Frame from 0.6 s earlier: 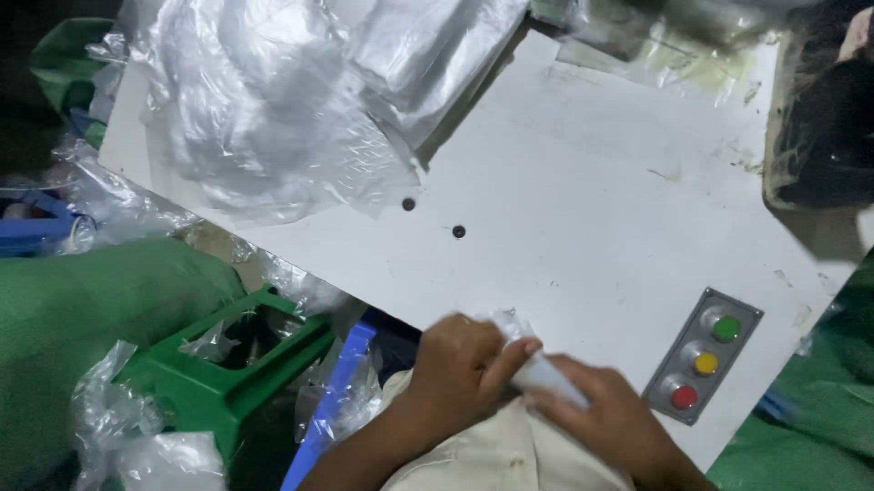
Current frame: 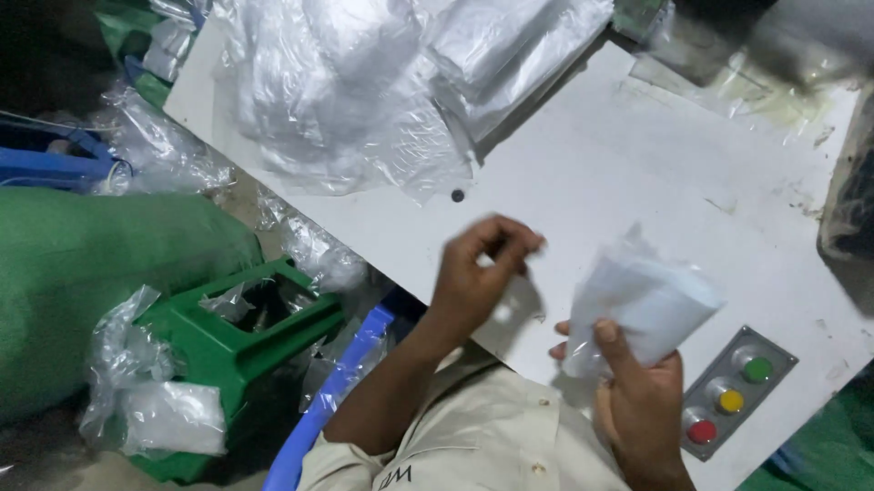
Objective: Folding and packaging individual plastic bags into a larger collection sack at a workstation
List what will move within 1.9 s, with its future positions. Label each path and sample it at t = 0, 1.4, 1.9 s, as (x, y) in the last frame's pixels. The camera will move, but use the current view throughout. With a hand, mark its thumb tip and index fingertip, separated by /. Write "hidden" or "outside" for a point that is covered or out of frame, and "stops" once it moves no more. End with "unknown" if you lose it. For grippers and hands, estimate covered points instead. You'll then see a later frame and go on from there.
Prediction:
folded clear plastic bag packet: (639, 307) (591, 293) (624, 250)
left hand: (531, 244)/(532, 247) (572, 244)/(570, 273) (640, 248)/(633, 241)
right hand: (594, 326)/(592, 310) (600, 331)/(609, 297) (640, 281)/(628, 251)

